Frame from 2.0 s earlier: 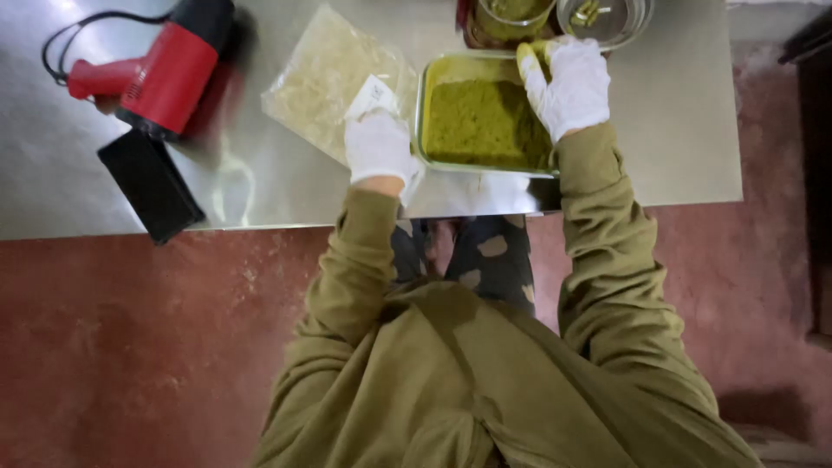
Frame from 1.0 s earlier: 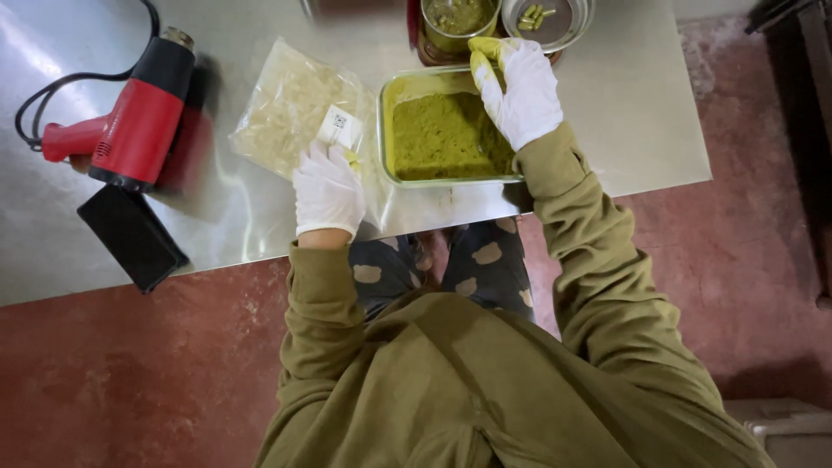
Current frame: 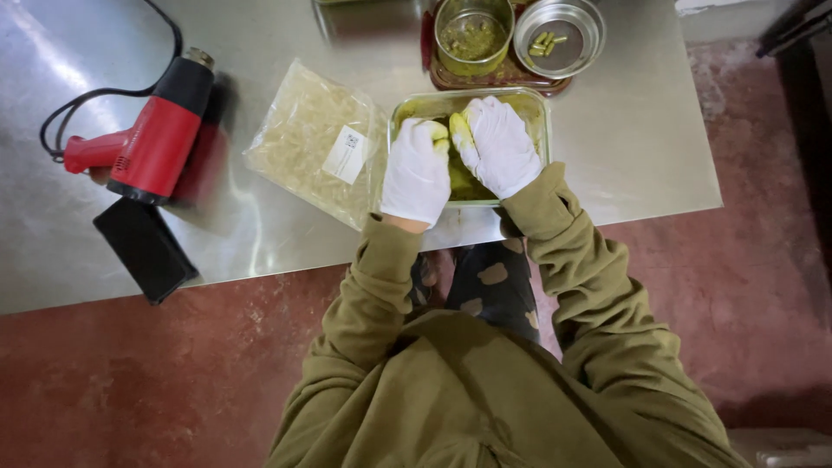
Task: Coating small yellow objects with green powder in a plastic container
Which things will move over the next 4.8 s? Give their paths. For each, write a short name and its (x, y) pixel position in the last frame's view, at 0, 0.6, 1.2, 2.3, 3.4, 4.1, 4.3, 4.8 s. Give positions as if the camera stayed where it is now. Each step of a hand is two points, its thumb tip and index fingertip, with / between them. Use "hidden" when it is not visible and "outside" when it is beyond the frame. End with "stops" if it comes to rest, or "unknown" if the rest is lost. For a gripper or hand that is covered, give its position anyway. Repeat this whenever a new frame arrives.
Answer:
left hand: (442, 140)/(442, 134) (408, 131)/(418, 129) (405, 131)/(415, 127) (396, 132)/(405, 127) (399, 132)/(406, 125) (396, 133)/(402, 125) (396, 132)/(402, 126) (433, 145)/(431, 137)
right hand: (457, 131)/(469, 133) (457, 123)/(464, 127) (461, 153)/(465, 149) (426, 189)/(429, 175) (459, 143)/(470, 138) (498, 139)/(506, 128) (503, 148)/(509, 133) (503, 162)/(509, 151)

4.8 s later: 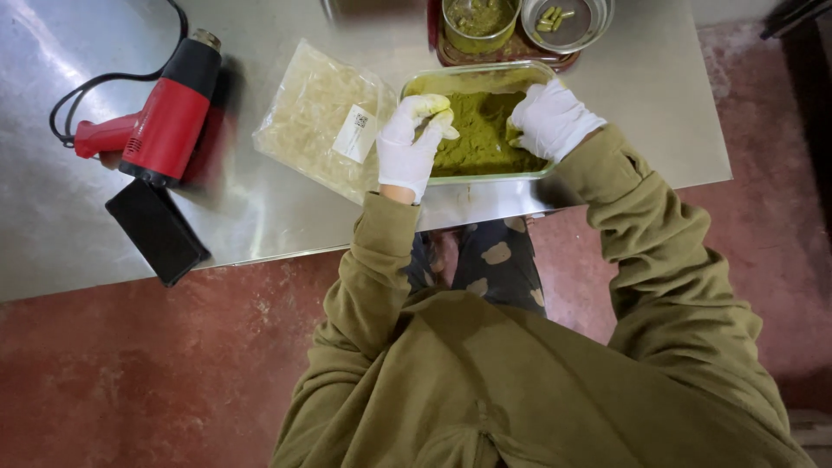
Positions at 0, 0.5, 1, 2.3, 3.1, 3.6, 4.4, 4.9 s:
left hand: (446, 117)/(444, 108) (447, 113)/(441, 107) (444, 110)/(438, 106) (429, 106)/(421, 103) (467, 113)/(464, 100) (462, 118)/(462, 104) stops
right hand: (514, 138)/(519, 127) (502, 156)/(509, 139) (464, 164)/(470, 139) (423, 166)/(434, 149) (485, 101)/(478, 95) (485, 106)/(478, 94) (480, 109)/(476, 102) (479, 104)/(478, 104)

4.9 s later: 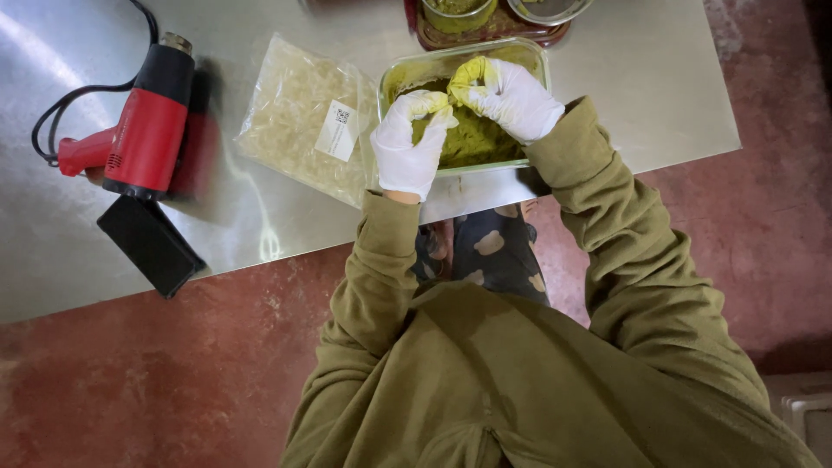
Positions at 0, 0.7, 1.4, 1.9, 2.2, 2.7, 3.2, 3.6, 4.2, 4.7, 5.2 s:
small yellow-green capsule: (451, 101) hidden hidden (462, 80) (463, 79) (464, 81) (467, 82) (456, 84) (463, 82) stops
left hand: (442, 112)/(438, 101) (449, 119)/(462, 113) (443, 118)/(464, 112) (455, 90)/(452, 69) (459, 93)/(452, 76) (459, 99)/(454, 80) (457, 99)/(456, 77) (447, 91)/(448, 72) (449, 90)/(451, 69) (454, 90)/(449, 75) (464, 97)/(451, 80)
right hand: (455, 92)/(455, 91) (472, 62)/(469, 68) (480, 64)/(472, 62) (472, 75)/(467, 78) (470, 78)/(463, 80) (469, 78)/(465, 77) (472, 73)/(474, 73) (462, 86)/(473, 78) (467, 78)/(475, 69) (467, 80)/(475, 72) (463, 73)/(470, 72)

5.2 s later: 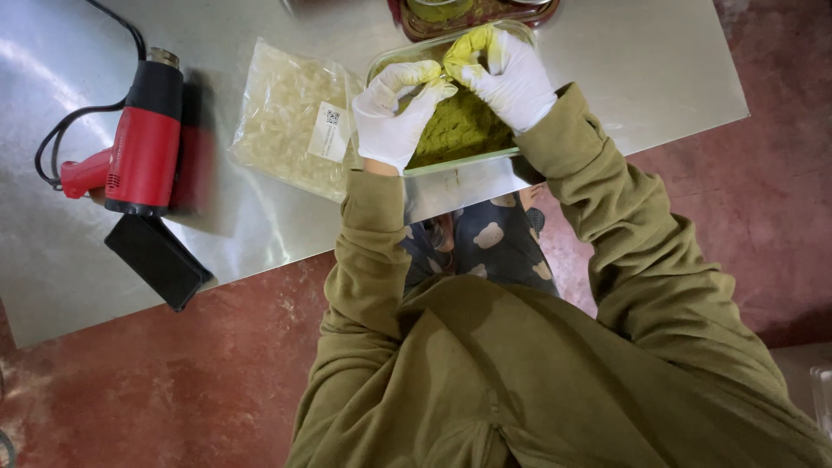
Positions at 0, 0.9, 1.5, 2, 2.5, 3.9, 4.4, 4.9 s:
left hand: (449, 88)/(433, 72) (436, 83)/(427, 72) (433, 85)/(423, 76) (433, 76)/(424, 57) (441, 80)/(437, 60) (457, 103)/(451, 71) stops
right hand: (445, 64)/(452, 62) (450, 60)/(452, 58) (448, 80)/(455, 62) (450, 69)/(445, 57) (454, 73)/(449, 52) (446, 96)/(441, 53) stops

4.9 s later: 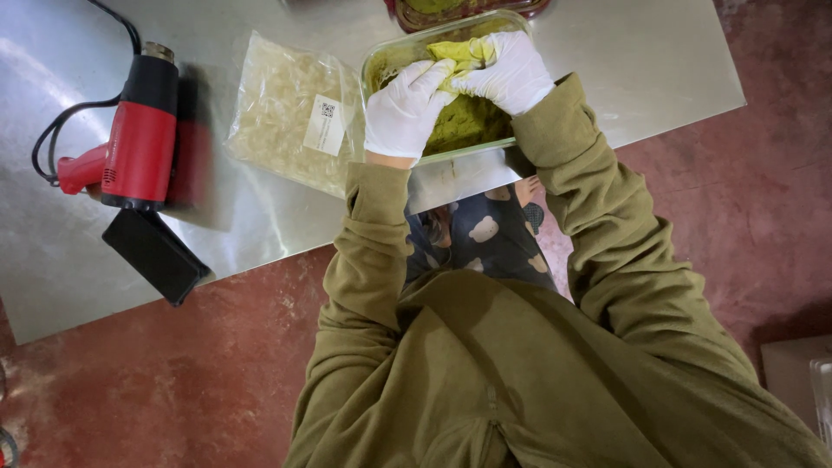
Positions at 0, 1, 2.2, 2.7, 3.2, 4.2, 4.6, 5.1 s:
small yellow-green capsule: (455, 73) (439, 70) (441, 79) (446, 82) (441, 79) (429, 72) (430, 75) (431, 78)
left hand: (449, 95)/(447, 64) (446, 74)/(437, 49) (457, 93)/(446, 60) (450, 92)/(445, 60) (441, 79)/(442, 50) (428, 75)/(433, 59) (409, 55)/(412, 27) (348, 57)/(374, 17)
right hand: (445, 85)/(440, 52) (446, 71)/(442, 68) (450, 81)/(445, 70) (446, 82)/(444, 70) (446, 85)/(439, 65) (435, 82)/(435, 59) (437, 68)/(434, 48) (436, 73)/(435, 55)

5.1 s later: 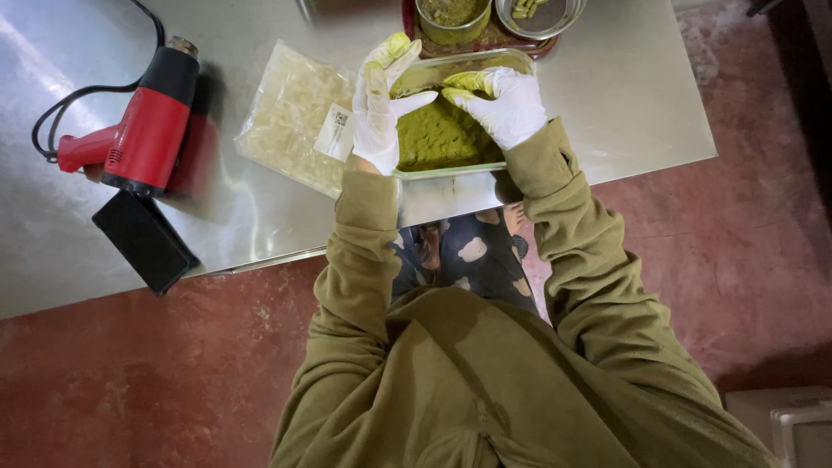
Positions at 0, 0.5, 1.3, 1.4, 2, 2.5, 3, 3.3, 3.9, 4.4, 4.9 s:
small yellow-green capsule: (444, 99) (445, 102) (368, 131) (364, 138) (444, 108) (488, 51) outside hidden hidden hidden hidden
left hand: (373, 69)/(400, 38) (412, 133)/(405, 39) (381, 145)/(366, 127) (376, 150)/(361, 135) (451, 114)/(436, 113) (445, 75)/(444, 74) outside outside (367, 156)/(356, 144) (380, 168)/(367, 170) (387, 184)/(370, 169)
right hand: (448, 96)/(448, 80) (445, 105)/(448, 86) (369, 142)/(376, 120) (364, 150)/(373, 126) (438, 125)/(457, 107) (468, 116)/(475, 105) (469, 120)/(495, 127) (467, 122)/(489, 119) (459, 122)/(474, 116) stops

